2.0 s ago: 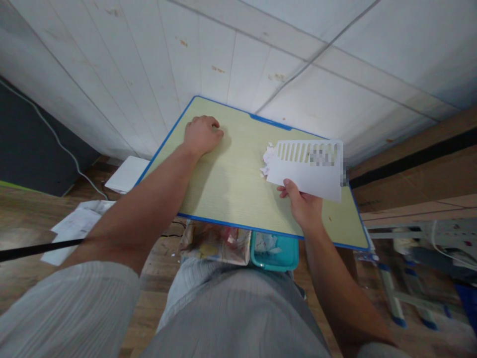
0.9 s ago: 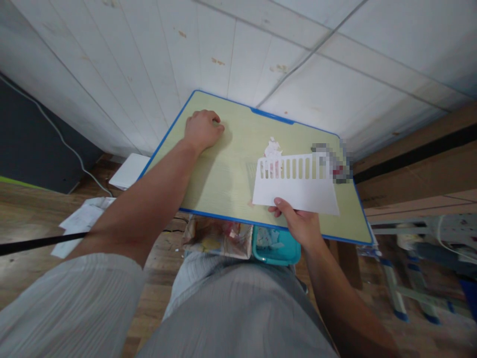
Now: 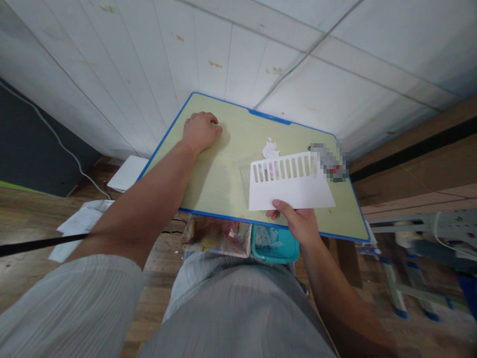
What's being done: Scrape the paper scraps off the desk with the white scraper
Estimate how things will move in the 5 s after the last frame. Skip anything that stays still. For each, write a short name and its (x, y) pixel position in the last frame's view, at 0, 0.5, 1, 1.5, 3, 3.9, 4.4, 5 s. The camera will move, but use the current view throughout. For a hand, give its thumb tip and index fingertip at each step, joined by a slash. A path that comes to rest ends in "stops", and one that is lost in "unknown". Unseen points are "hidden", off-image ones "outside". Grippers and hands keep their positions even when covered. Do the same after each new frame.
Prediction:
white slotted plastic scraper: (290, 182) (278, 189) (325, 180) (305, 152) (306, 148) (306, 145) (300, 147) (296, 148)
left hand: (218, 128)/(218, 125) (218, 128)/(217, 125) (218, 129)/(218, 125) (216, 126)/(214, 124) (230, 126)/(230, 119) (229, 124)/(230, 120) (230, 124)/(230, 120) (238, 127)/(234, 118)
right hand: (271, 199)/(272, 211) (263, 208)/(266, 217) (303, 183)/(302, 182) (292, 166)/(293, 175) (286, 172)/(291, 178) (284, 168)/(295, 177) (277, 168)/(289, 180) (274, 169)/(286, 182)

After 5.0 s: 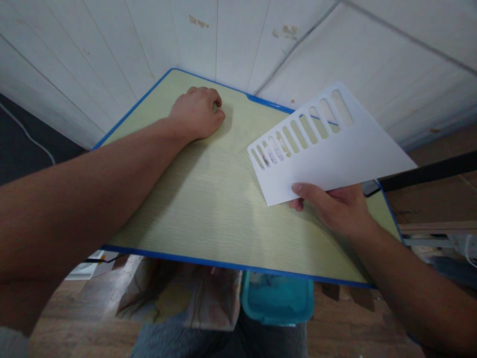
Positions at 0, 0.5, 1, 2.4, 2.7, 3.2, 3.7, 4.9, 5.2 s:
white slotted plastic scraper: (320, 149) (333, 151) (282, 172) (344, 209) (329, 210) (351, 207) (321, 222) (321, 132) (298, 131)
pile of white and pink paper scraps: (273, 153) (273, 153) (273, 153) (273, 153) (273, 153) (273, 153) (273, 153) (273, 162) (257, 171)
left hand: (232, 117)/(229, 106) (232, 120)/(229, 106) (230, 116)/(227, 107) (221, 112)/(221, 108) (220, 113)/(221, 108) (227, 114)/(224, 109) (229, 111)/(222, 110) (219, 113)/(221, 110) (219, 114)/(220, 111)
right hand: (282, 183)/(300, 203) (307, 185)/(321, 193) (271, 201)/(283, 204) (297, 216)/(289, 238) (281, 225)/(279, 241) (305, 221)/(301, 253) (270, 248)/(271, 269) (313, 147)/(315, 154) (287, 154)/(288, 167)

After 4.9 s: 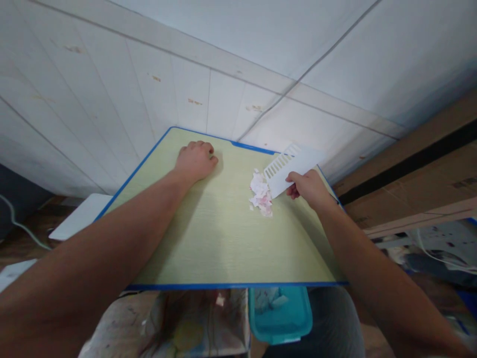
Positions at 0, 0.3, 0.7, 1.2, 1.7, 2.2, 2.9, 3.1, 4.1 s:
white slotted plastic scraper: (291, 168) (275, 171) (280, 163) (268, 168) (284, 178) (280, 186) (273, 203) (282, 203) (307, 201)
pile of white and pink paper scraps: (261, 193) (251, 202) (254, 197) (257, 200) (252, 187) (253, 192) stops
right hand: (287, 178)/(290, 184) (270, 187)/(272, 196) (274, 178)/(274, 188) (261, 181)/(261, 187) (268, 201)/(270, 211) (261, 211)/(273, 220) (254, 236)/(265, 250) (269, 237)/(276, 241) (288, 220)/(288, 235)

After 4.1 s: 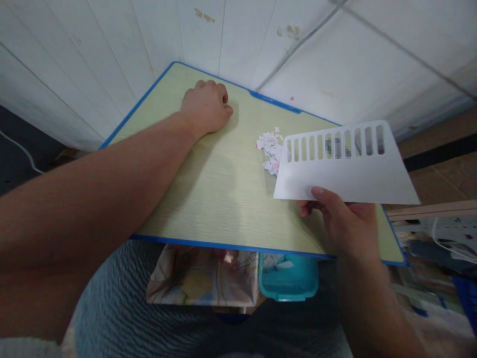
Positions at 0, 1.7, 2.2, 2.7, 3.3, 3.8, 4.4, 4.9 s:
white slotted plastic scraper: (341, 166) (331, 180) (326, 182) (368, 153) (304, 134) (351, 140) (351, 149) (343, 153)
pile of white and pink paper scraps: (271, 151) (271, 151) (271, 151) (271, 151) (265, 163) (270, 154) stops
left hand: (226, 107)/(224, 104) (226, 108)/(225, 103) (240, 109)/(234, 101) (237, 108)/(229, 100) (244, 116)/(231, 100) (238, 114)/(232, 98) (236, 110)/(229, 101) (233, 110)/(229, 102)
right hand: (310, 187)/(307, 203) (305, 204)/(310, 214) (293, 206)/(297, 224) (328, 174)/(333, 183) (285, 155)/(288, 162) (313, 166)/(316, 175) (315, 173)/(320, 180) (309, 180)/(311, 191)

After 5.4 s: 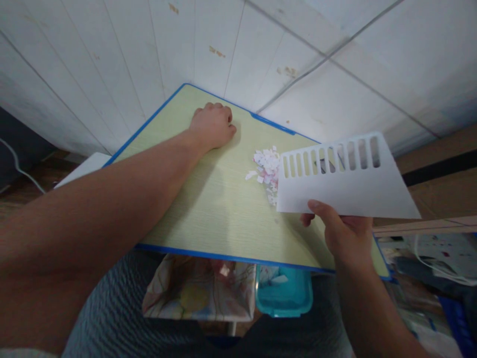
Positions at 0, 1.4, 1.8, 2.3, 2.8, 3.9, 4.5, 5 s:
white slotted plastic scraper: (341, 179) (350, 187) (349, 190) (333, 188) (325, 194) (308, 209) (338, 191) (307, 154)
pile of white and pink paper scraps: (267, 172) (266, 171) (266, 171) (266, 171) (266, 171) (266, 171) (266, 171) (255, 171)
left hand: (231, 127)/(230, 122) (239, 129)/(234, 121) (242, 128)/(234, 119) (238, 127)/(233, 121) (235, 128)/(233, 121) (243, 128)/(234, 119) (234, 127)/(233, 122) (234, 126)/(231, 123)
right hand: (306, 201)/(313, 214) (317, 206)/(321, 215) (314, 204)/(316, 215) (305, 208)/(308, 227) (298, 215)/(303, 235) (278, 232)/(285, 252) (303, 207)/(305, 221) (278, 178)/(281, 190)

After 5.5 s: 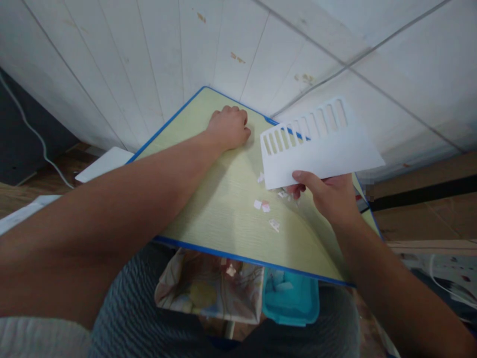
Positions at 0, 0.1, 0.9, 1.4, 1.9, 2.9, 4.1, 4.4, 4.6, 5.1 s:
white slotted plastic scraper: (317, 148) (314, 156) (323, 154) (321, 156) (314, 160) (289, 186) (348, 207) (350, 215) (342, 216) (342, 206)
pile of white and pink paper scraps: (272, 184) (272, 169) (272, 182) (273, 176) (278, 167) stops
left hand: (244, 131)/(244, 126) (245, 129)/(244, 126) (257, 137)/(248, 122) (244, 129)/(243, 126) (243, 129)/(243, 127) (246, 130)/(246, 127) (257, 135)/(250, 123) (256, 117)/(247, 111) (225, 129)/(224, 121) (202, 155)/(201, 146)
right hand: (288, 171)/(295, 187) (286, 179)/(295, 195) (293, 178)/(297, 191) (291, 181)/(299, 197) (285, 186)/(295, 201) (269, 218)/(281, 233) (312, 223)/(312, 243) (313, 230)/(313, 253) (308, 231)/(305, 240) (309, 215)/(310, 215)

